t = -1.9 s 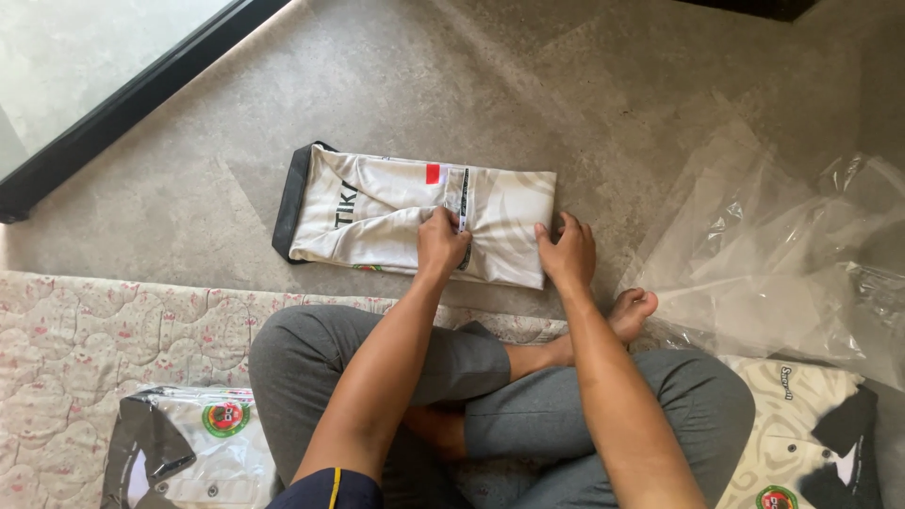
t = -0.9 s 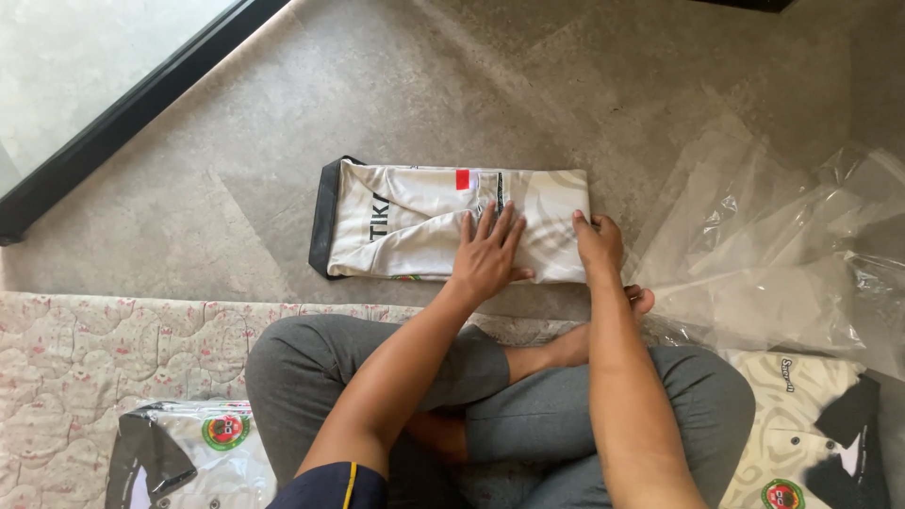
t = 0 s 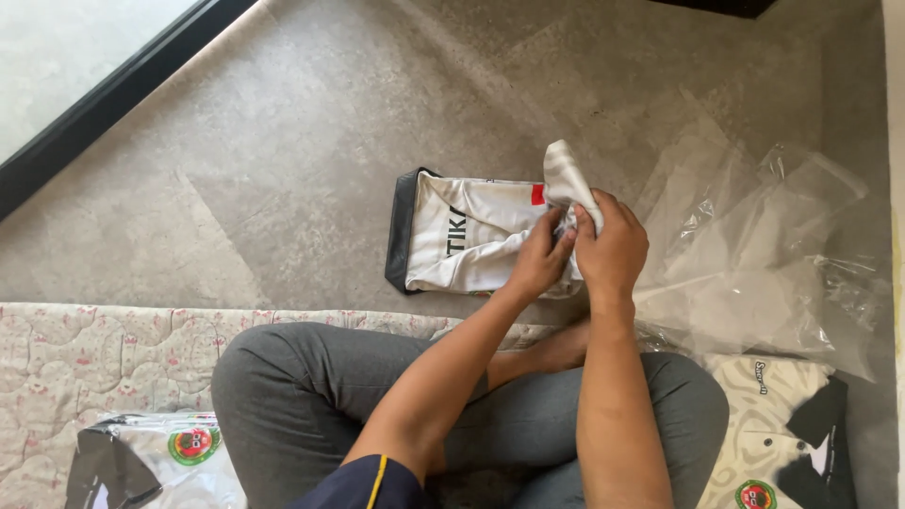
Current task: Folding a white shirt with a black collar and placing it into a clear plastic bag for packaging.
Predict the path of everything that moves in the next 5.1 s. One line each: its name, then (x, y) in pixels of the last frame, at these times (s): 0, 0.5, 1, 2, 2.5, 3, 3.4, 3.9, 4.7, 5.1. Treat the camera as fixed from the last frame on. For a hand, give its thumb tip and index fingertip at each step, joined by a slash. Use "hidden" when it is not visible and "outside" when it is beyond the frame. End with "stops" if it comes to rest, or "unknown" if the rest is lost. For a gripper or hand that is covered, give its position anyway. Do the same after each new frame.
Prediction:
white shirt with black collar: (495, 229) (480, 217) (475, 225) (478, 215) (470, 217) (469, 218) (461, 218) (454, 225) stops
left hand: (574, 235)/(562, 210) (466, 202)/(462, 190) (451, 213)/(446, 198) (440, 216)/(433, 196) (420, 224)/(416, 215) (401, 212)/(397, 207) (394, 199)/(387, 199) (384, 199)/(380, 198) stops
right hand: (578, 211)/(588, 196) (482, 228)/(488, 207) (473, 247)/(507, 204) (466, 275)/(447, 246) (457, 266)/(437, 250) (438, 281)/(440, 272) (420, 298)/(423, 281) (414, 296)/(416, 288) (419, 317)/(420, 306) (415, 310)/(413, 289)

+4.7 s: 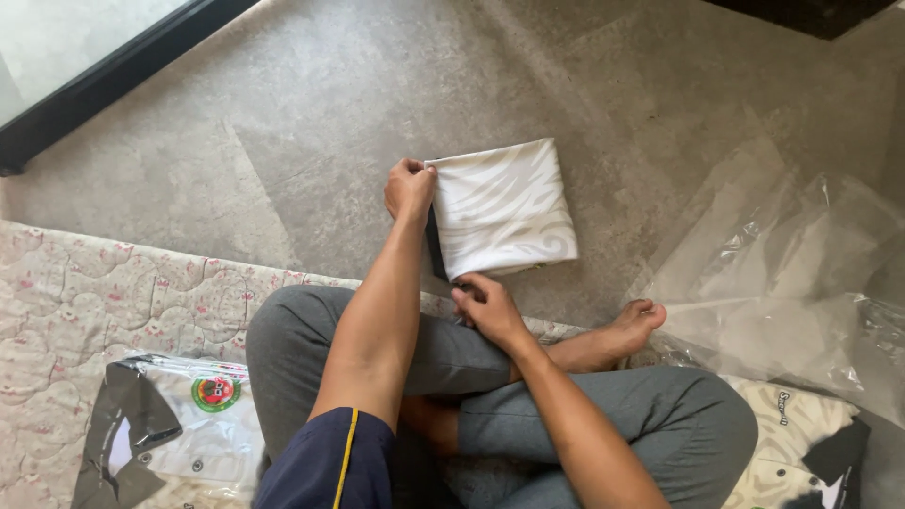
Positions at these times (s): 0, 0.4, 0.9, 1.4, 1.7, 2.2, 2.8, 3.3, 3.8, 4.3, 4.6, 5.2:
white shirt with black collar: (499, 211) (497, 208) (492, 210) (500, 206) (506, 194) (510, 193) (508, 192) (511, 191) (499, 211) stops
left hand: (429, 174)/(425, 171) (430, 171)/(426, 170) (418, 168)/(417, 168) (424, 173)/(420, 170) (425, 173)/(420, 173) (428, 169)/(425, 170) (425, 167)/(420, 165) (520, 215)/(482, 169) (501, 217)/(494, 174) (498, 222)/(499, 176) (509, 217)/(504, 176) (509, 223)/(504, 176)
right hand: (455, 294)/(455, 283) (456, 286)/(457, 266) (447, 273)/(447, 282) (465, 285)/(461, 279) (466, 266)/(467, 268) (476, 273)/(478, 270) (465, 273)/(465, 274) (464, 293)/(468, 284) (488, 247)/(501, 210) (484, 217)/(496, 176) (525, 197)/(550, 169) (490, 181)/(507, 143)

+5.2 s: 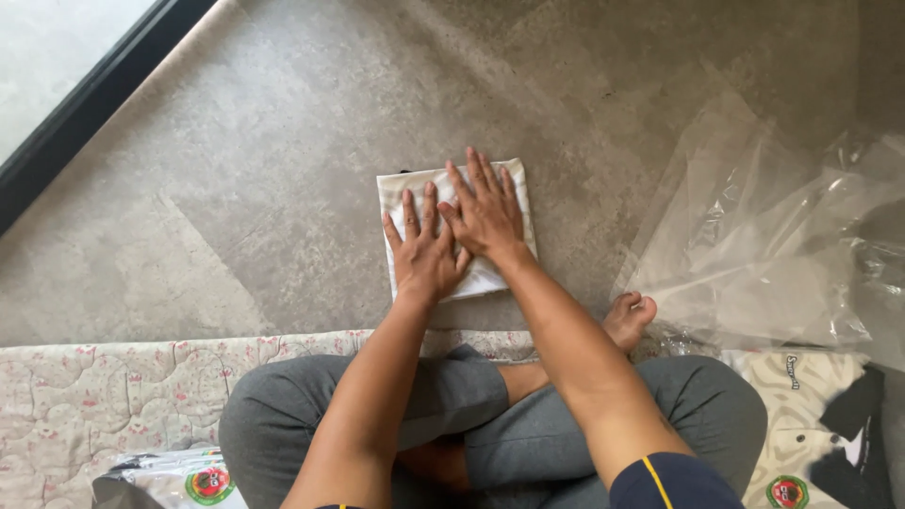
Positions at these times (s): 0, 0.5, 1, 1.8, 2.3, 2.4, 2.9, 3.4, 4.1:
white shirt with black collar: (455, 230) (459, 230) (464, 230) (462, 234) (466, 227) (466, 227) (473, 220) (489, 224) (506, 256)
left hand: (466, 245)/(453, 199) (466, 246)/(456, 199) (481, 243)/(449, 197) (414, 256)/(381, 251) (428, 255)/(416, 248) (430, 253)/(427, 251) (405, 241)/(393, 216) (406, 243)/(416, 220) (426, 210)/(414, 207)
right hand: (439, 207)/(449, 166) (454, 216)/(475, 172) (491, 243)/(521, 205) (445, 313)/(431, 267) (444, 311)/(442, 258) (451, 297)/(449, 259) (482, 254)/(488, 250) (512, 249)/(515, 237) (565, 232)/(567, 224)

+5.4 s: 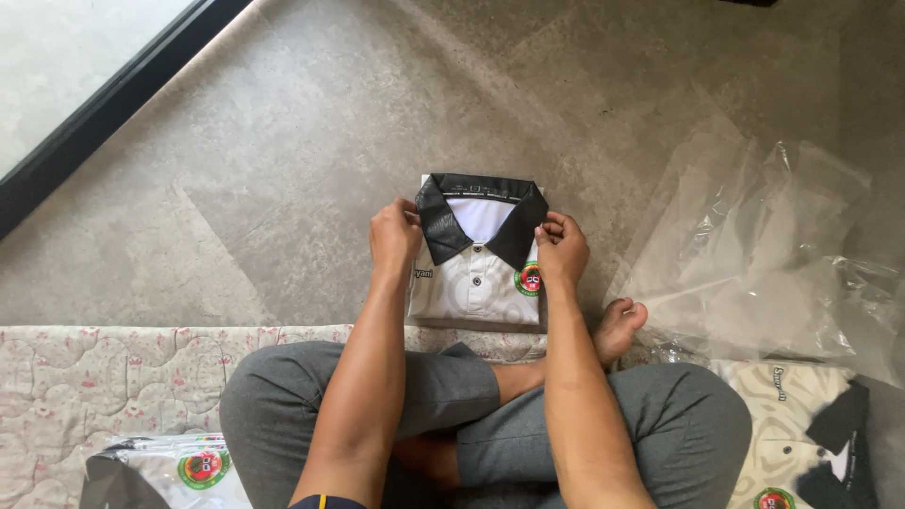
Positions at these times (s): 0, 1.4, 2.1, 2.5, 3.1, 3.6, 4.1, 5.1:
white shirt with black collar: (479, 252) (485, 246) (485, 251) (484, 250) (480, 255) (477, 256) (482, 256) (474, 214)
left hand: (412, 220)/(415, 214) (424, 266)/(419, 263) (426, 261)/(417, 262) (422, 249)/(416, 247) (419, 233)/(415, 232) (477, 252)/(450, 213) (482, 255)/(446, 213) (476, 310)/(469, 251)
right hand: (538, 233)/(546, 218) (544, 267)/(549, 261) (546, 261)/(551, 259) (544, 252)/(550, 248) (547, 241)/(550, 238) (485, 256)/(502, 224) (505, 255)/(525, 223) (486, 338)/(508, 276)

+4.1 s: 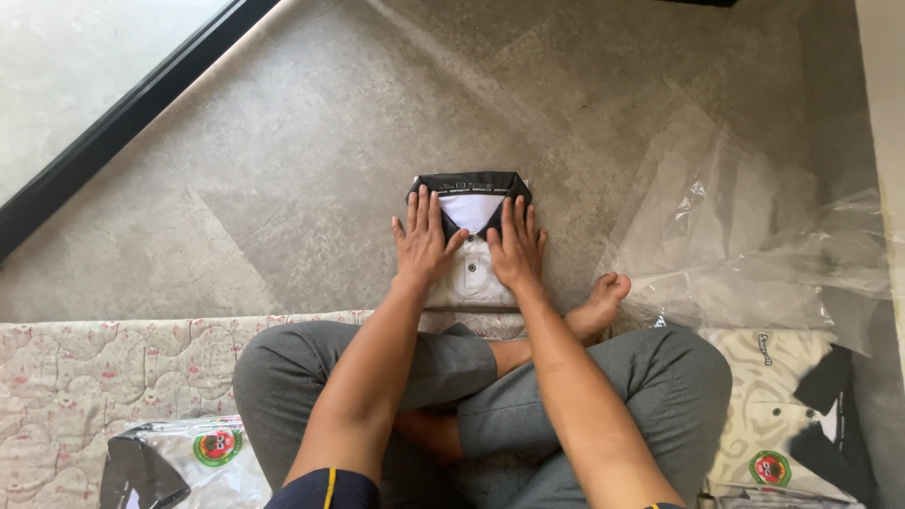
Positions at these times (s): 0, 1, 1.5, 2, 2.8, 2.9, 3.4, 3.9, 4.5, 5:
white shirt with black collar: (471, 240) (461, 201) (464, 201) (464, 216) stops
clear plastic bag: hidden hidden hidden hidden (770, 305) (780, 303) (651, 200) (472, 218) (447, 229) (450, 228)
left hand: (467, 231)/(433, 195) (465, 284)/(456, 229) (460, 288)/(440, 239) (586, 303)/(588, 287) (728, 324)/(729, 297) (735, 320)/(728, 287) (611, 219)/(600, 192) (412, 206)/(412, 203) (404, 232)/(381, 204) (391, 236)/(373, 217)
right hand: (489, 230)/(506, 200) (476, 310)/(494, 250) (478, 297)/(507, 256) (699, 286)/(717, 245) (778, 320)/(812, 297) (784, 307)/(830, 277) (644, 264)/(657, 223) (557, 232)/(579, 196) (502, 252)/(498, 242) (508, 260)/(506, 241)

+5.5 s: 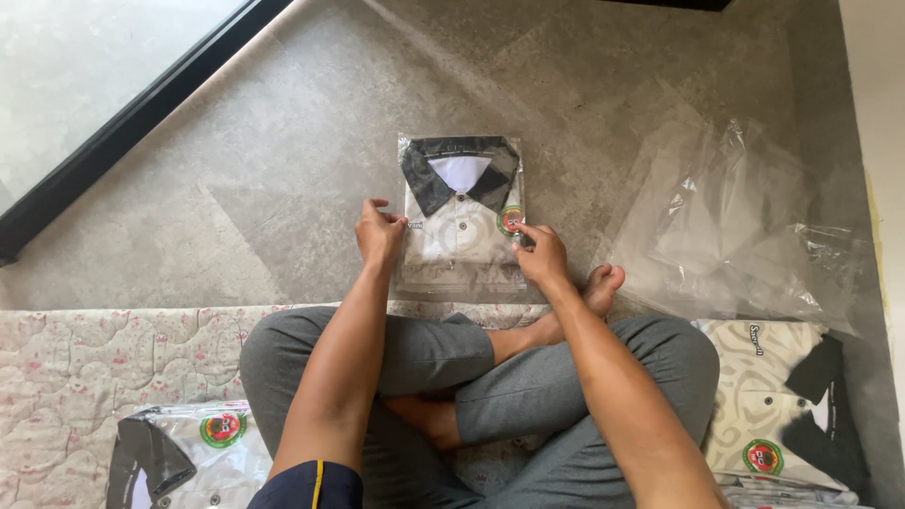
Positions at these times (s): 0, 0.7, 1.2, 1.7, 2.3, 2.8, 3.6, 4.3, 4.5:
white shirt with black collar: (461, 202) (461, 202) (461, 202) (467, 206) (467, 208) (472, 217) stops
clear plastic bag: (461, 216) (469, 227) (458, 221) (428, 201) (429, 191) (427, 171) (435, 183) (387, 181) (414, 176)
left hand: (403, 224)/(386, 206) (425, 259)/(389, 232) (491, 305)/(477, 261) (450, 274)/(455, 241) (442, 263)/(439, 232) (434, 231)/(430, 215) (440, 255)/(440, 226) (426, 221)/(425, 220) (432, 207)/(436, 208)
right hand: (515, 250)/(515, 227) (515, 260)/(528, 233) (503, 260)/(514, 226) (500, 245)/(515, 209) (497, 283)/(493, 237) (488, 294)/(474, 245) (485, 292)/(484, 257) (478, 281)/(482, 239) (462, 274)/(477, 226)

